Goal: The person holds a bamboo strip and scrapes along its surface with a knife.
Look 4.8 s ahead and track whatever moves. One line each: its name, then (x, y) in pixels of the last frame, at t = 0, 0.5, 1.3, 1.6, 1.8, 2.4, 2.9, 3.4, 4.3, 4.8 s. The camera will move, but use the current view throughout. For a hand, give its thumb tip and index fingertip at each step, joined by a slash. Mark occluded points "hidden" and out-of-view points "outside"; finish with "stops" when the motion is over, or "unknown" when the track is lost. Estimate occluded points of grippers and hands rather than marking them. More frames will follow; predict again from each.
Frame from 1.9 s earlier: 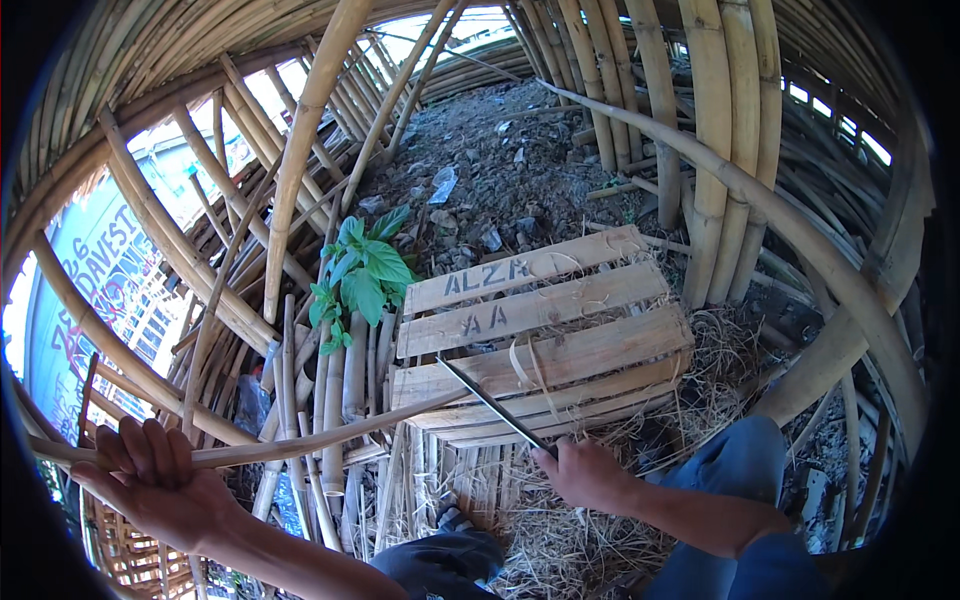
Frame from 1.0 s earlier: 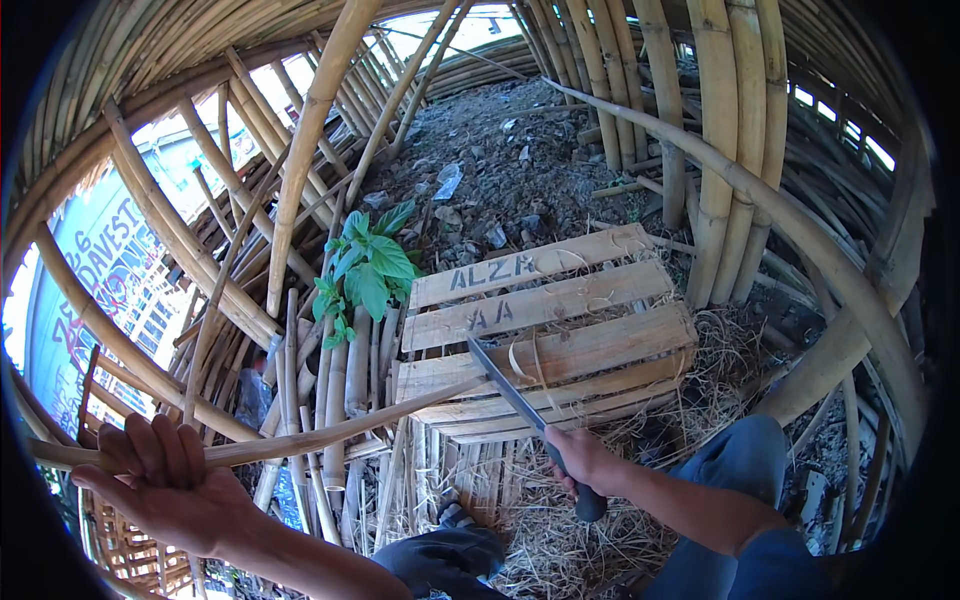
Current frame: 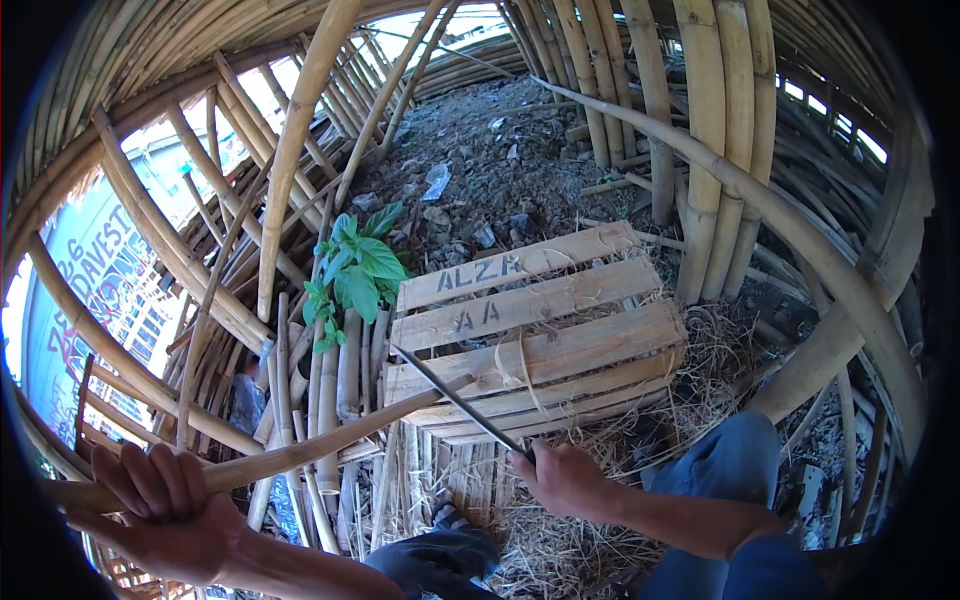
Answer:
long knife with dark handle: (466, 408) (474, 400) (453, 407) (453, 405) (484, 396) (481, 396) (449, 409) (483, 397) (489, 399) (469, 406)

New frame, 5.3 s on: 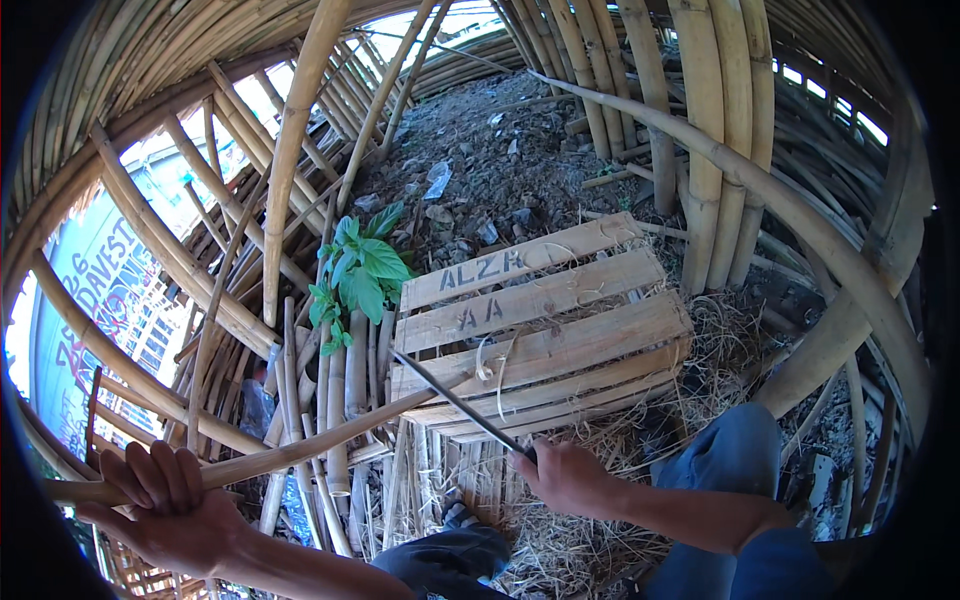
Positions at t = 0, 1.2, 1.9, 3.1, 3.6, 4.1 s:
left hand: (83, 501)/(131, 495) (86, 497)/(124, 475) (81, 482)/(127, 482) (80, 486)/(125, 489) (79, 484)/(126, 489) (79, 478)/(125, 484)

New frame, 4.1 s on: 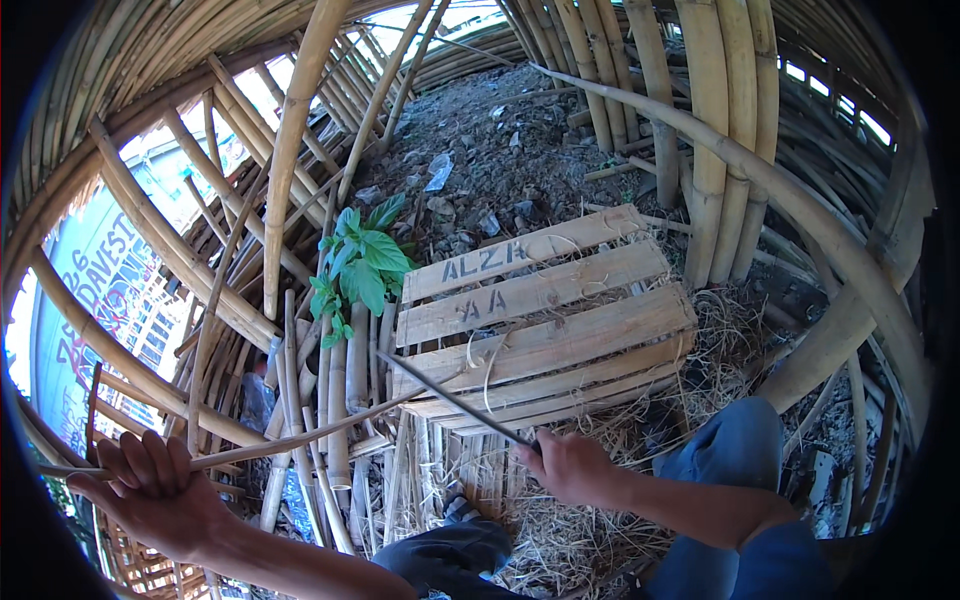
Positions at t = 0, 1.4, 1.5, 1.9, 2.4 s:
long knife with dark handle: (463, 406) (459, 412) (459, 408) (483, 402) (479, 406)

